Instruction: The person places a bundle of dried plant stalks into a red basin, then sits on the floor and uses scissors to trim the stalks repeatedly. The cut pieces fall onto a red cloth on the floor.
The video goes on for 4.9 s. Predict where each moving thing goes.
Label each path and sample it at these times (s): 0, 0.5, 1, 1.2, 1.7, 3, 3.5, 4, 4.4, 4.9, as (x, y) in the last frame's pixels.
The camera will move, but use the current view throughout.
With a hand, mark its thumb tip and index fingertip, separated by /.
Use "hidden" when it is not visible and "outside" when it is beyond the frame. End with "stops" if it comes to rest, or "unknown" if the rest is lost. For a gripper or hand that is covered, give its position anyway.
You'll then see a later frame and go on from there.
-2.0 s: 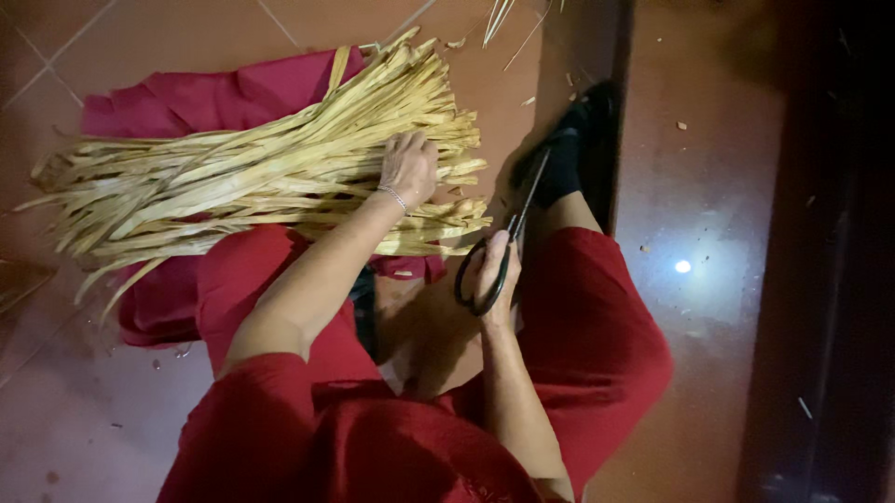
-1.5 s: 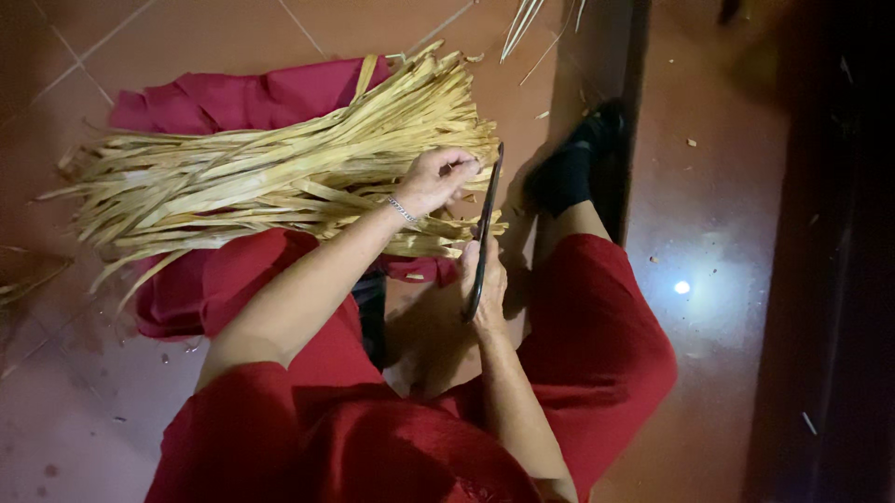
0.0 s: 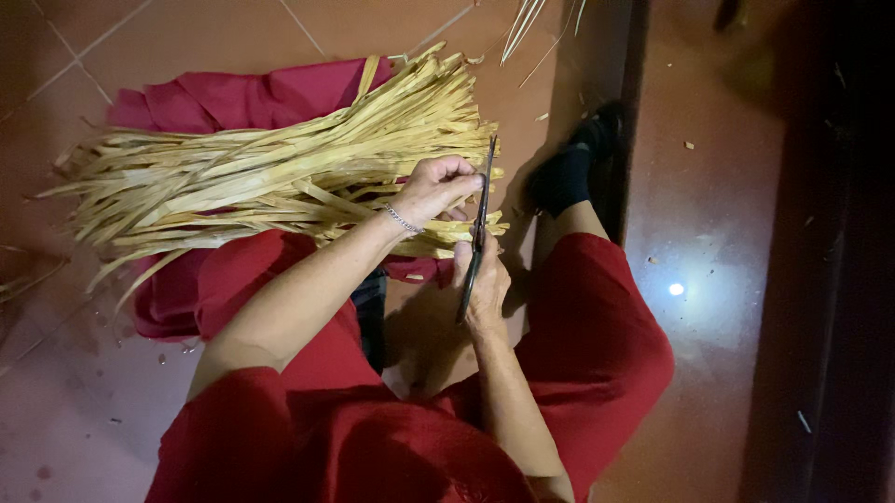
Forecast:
large black scissors: (478, 235) (509, 236) (538, 244) (535, 245) (498, 235) (473, 228) (497, 229) (528, 238) (515, 230) (476, 226)
left hand: (479, 182)/(475, 186) (480, 195)/(478, 195) (436, 195)/(452, 171) (443, 188)/(455, 165) (478, 175)/(479, 164) (477, 174)/(477, 175) (480, 183)/(476, 183) (441, 200)/(452, 182) (448, 176)/(453, 166) (472, 165)/(469, 164)
right hand: (461, 245)/(477, 229) (495, 238)/(494, 236) (538, 240)/(513, 240) (531, 239)/(508, 244) (488, 241)/(484, 234) (459, 238)/(471, 222) (487, 236)/(480, 234) (525, 234)/(507, 243) (508, 235)/(492, 245) (464, 234)/(472, 222)

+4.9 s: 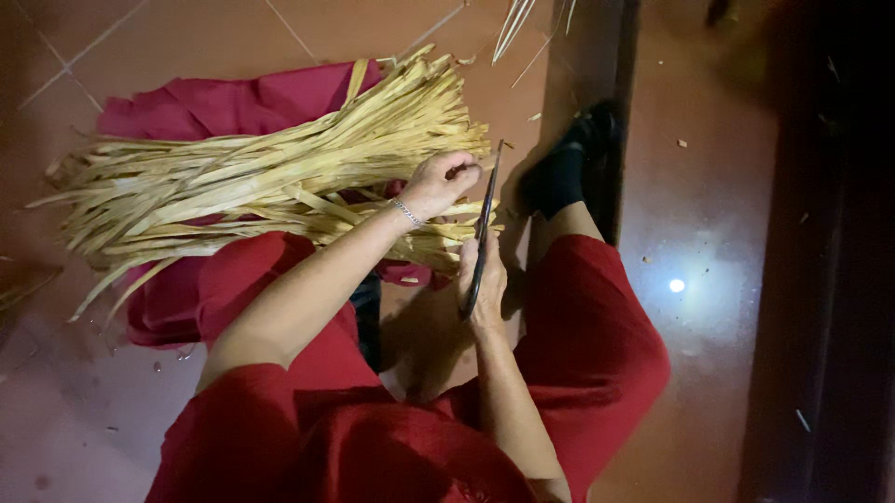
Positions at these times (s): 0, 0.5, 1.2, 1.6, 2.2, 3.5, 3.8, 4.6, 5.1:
large black scissors: (482, 232) (474, 229) (477, 228) (477, 229) (512, 230) (465, 235) (463, 232) (497, 234) (497, 233)
dried plant stalk: (473, 166) (470, 172) (473, 181) (473, 184) (478, 202) hidden hidden hidden hidden
left hand: (477, 171)/(474, 169) (474, 181)/(477, 178) (473, 189)/(475, 192) (475, 188)/(476, 192) (469, 207)/(472, 207) (453, 169)/(452, 172) (457, 176)/(455, 178) (459, 193)/(462, 192) (424, 156)/(424, 145)
right hand: (470, 241)/(478, 229) (458, 241)/(475, 225) (464, 239)/(473, 224) (464, 239)/(470, 230) (506, 231)/(494, 228) (453, 242)/(461, 233) (447, 241)/(461, 228) (482, 237)/(477, 236) (490, 235)/(475, 238)

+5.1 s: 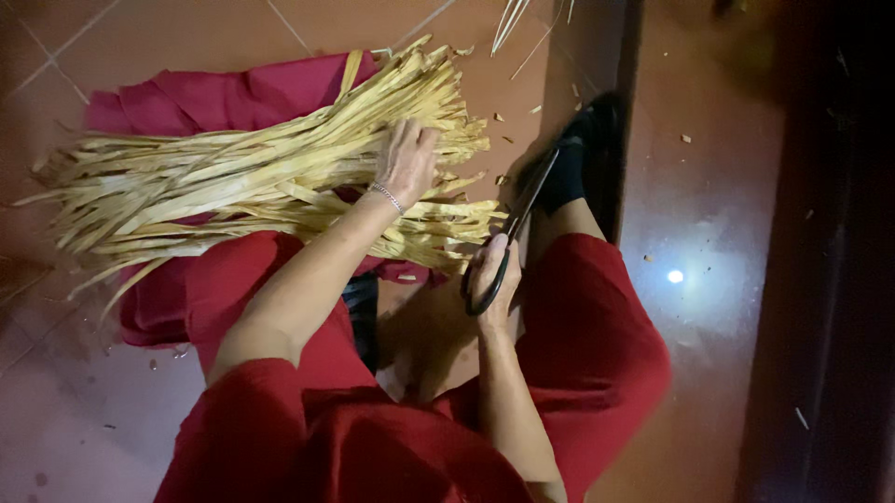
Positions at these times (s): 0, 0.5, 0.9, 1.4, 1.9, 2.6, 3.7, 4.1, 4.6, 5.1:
large black scissors: (509, 235) (489, 231) (470, 227) (471, 228) (501, 237) (509, 223) (571, 235) (571, 232) (495, 215) (485, 221)
dried plant stalk: hidden (438, 127) (461, 150) (467, 166) (473, 179) hidden hidden hidden hidden hidden
dried plant stalk: hidden hidden hidden hidden hidden hidden (482, 229) (483, 229) (479, 155) (477, 159)
left hand: (432, 154)/(433, 142) (443, 132)/(444, 128) (465, 163)/(464, 160) (470, 171)/(465, 176) (475, 180)/(474, 185) (422, 101)/(412, 93) (477, 243)/(482, 222) (484, 236)/(483, 223) (481, 167)/(482, 154) (479, 171)/(481, 162)
right hand: (502, 236)/(486, 240) (477, 237)/(480, 226) (456, 242)/(472, 216) (453, 245)/(473, 221) (491, 240)/(484, 230) (491, 234)/(495, 222) (503, 243)/(538, 215) (505, 241)/(537, 220) (473, 235)/(490, 208) (457, 240)/(492, 207)

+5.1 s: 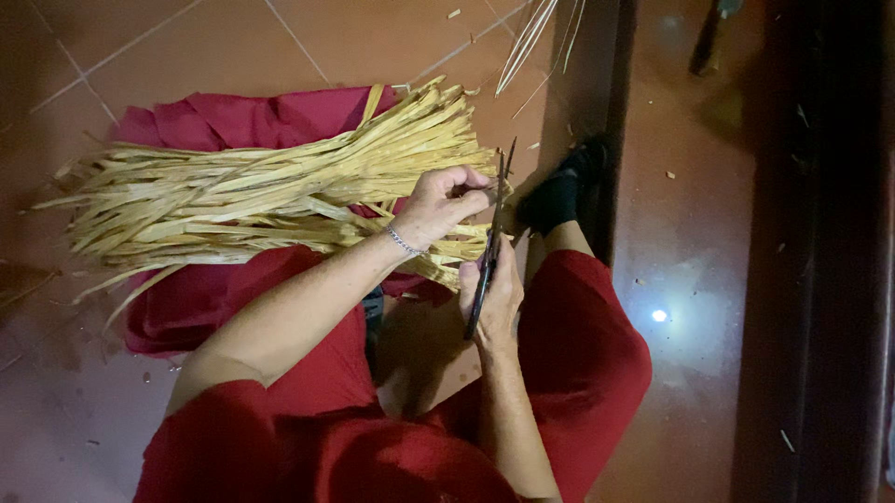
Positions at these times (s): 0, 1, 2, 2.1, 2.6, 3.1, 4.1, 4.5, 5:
large black scissors: (492, 245) (546, 250) (522, 252) (519, 251) (481, 240) (478, 241) (529, 250) (537, 255) (513, 251)
dried plant stalk: hidden hidden hidden hidden (446, 138) (475, 177) (481, 202) hidden hidden
left hand: (487, 200)/(489, 192) (442, 222)/(462, 225) (403, 129)/(405, 104) (406, 121)/(406, 105) (448, 147)/(446, 146) (476, 188)/(474, 182) (477, 204)/(479, 199) (439, 212)/(441, 208) (441, 216)/(449, 208)
right hand: (467, 260)/(499, 232) (544, 252)/(523, 257) (513, 253)/(501, 254) (510, 254)/(498, 256) (470, 252)/(476, 236) (462, 253)/(481, 231) (532, 253)/(509, 246) (546, 255)/(515, 254) (509, 252)/(490, 254)

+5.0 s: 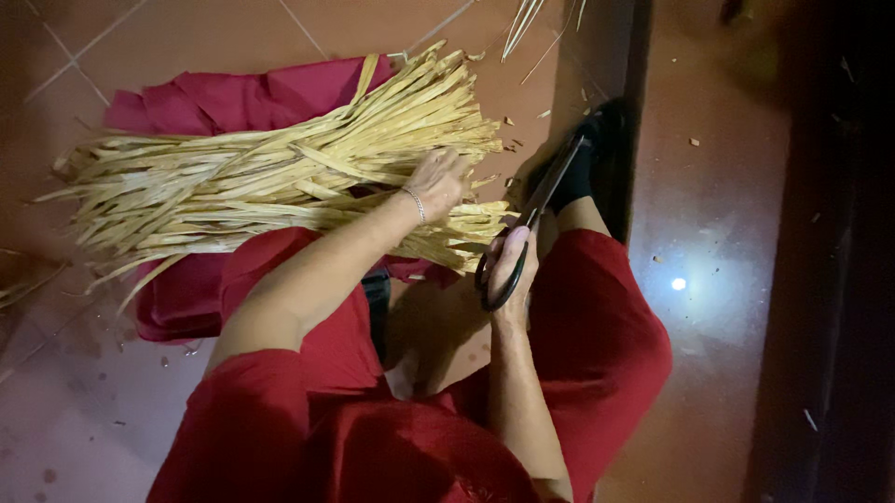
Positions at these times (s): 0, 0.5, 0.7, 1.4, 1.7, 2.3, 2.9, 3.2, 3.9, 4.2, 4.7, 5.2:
large black scissors: (527, 228) (493, 223) (487, 220) (489, 227) (490, 224) (537, 228) (531, 235) (498, 233) (487, 232) (488, 233) (516, 234) (513, 235)
dried plant stalk: hidden (487, 149) (487, 158) (494, 169) (492, 172) hidden hidden hidden hidden hidden hidden hidden
dried plant stalk: hidden hidden hidden hidden hidden hidden (471, 189) (482, 174) (479, 174) (482, 179) hidden hidden
left hand: (451, 191)/(459, 183) (484, 161)/(481, 158) (487, 168)/(485, 166) (495, 176)/(493, 173) (493, 175)/(484, 179) (450, 203)/(464, 189) (468, 194)/(469, 199) (483, 181)/(483, 177) (478, 182)/(479, 179) (483, 186)/(481, 183) (425, 157)/(426, 158) (438, 180)/(436, 177)
right hand: (523, 229)/(502, 232) (482, 231)/(497, 215) (471, 232)/(492, 213) (479, 234)/(476, 231) (479, 233)/(484, 215) (548, 225)/(517, 220) (532, 234)/(509, 242) (486, 235)/(497, 228) (469, 240)/(492, 228) (478, 237)/(487, 241) (513, 234)/(494, 239) (510, 234)/(490, 239)

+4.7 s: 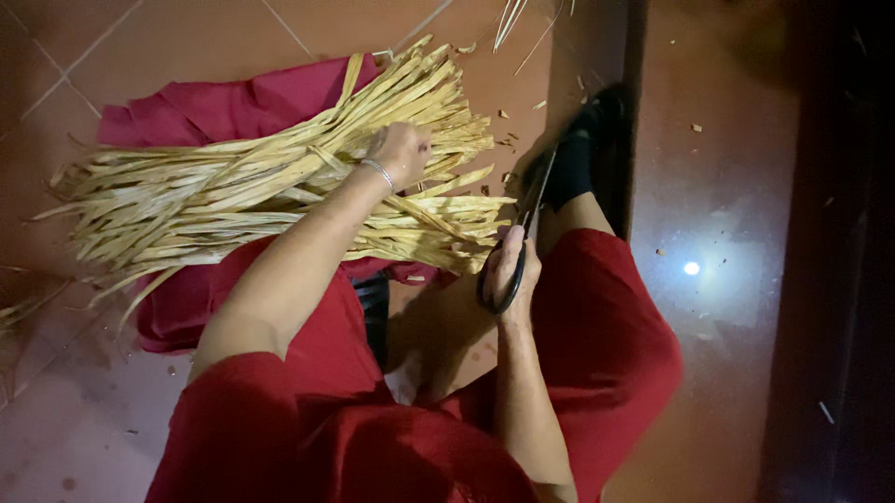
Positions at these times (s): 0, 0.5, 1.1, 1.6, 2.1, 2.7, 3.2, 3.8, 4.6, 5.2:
large black scissors: (522, 231) (518, 232) (521, 231) (512, 229) (482, 226) (498, 229) (467, 219) stops
dried plant stalk: hidden hidden hidden hidden hidden hidden (455, 146) (453, 157) (453, 163) (457, 166)
left hand: (426, 155)/(426, 155) (440, 178)/(438, 175) (414, 170)/(428, 150) (423, 144)/(426, 138) (432, 167)/(440, 166) (439, 161)/(446, 143) (453, 160)/(452, 154) (457, 170)/(455, 170) (453, 168)/(450, 173) (460, 170)/(452, 179)
right hand: (519, 231)/(499, 237) (515, 231)/(495, 236) (518, 230)/(500, 242) (504, 227)/(490, 237) (471, 227)/(471, 234) (488, 230)/(486, 233) (451, 229)/(469, 215) (445, 226)/(466, 214) (440, 228)/(465, 211) (447, 226)/(464, 223)

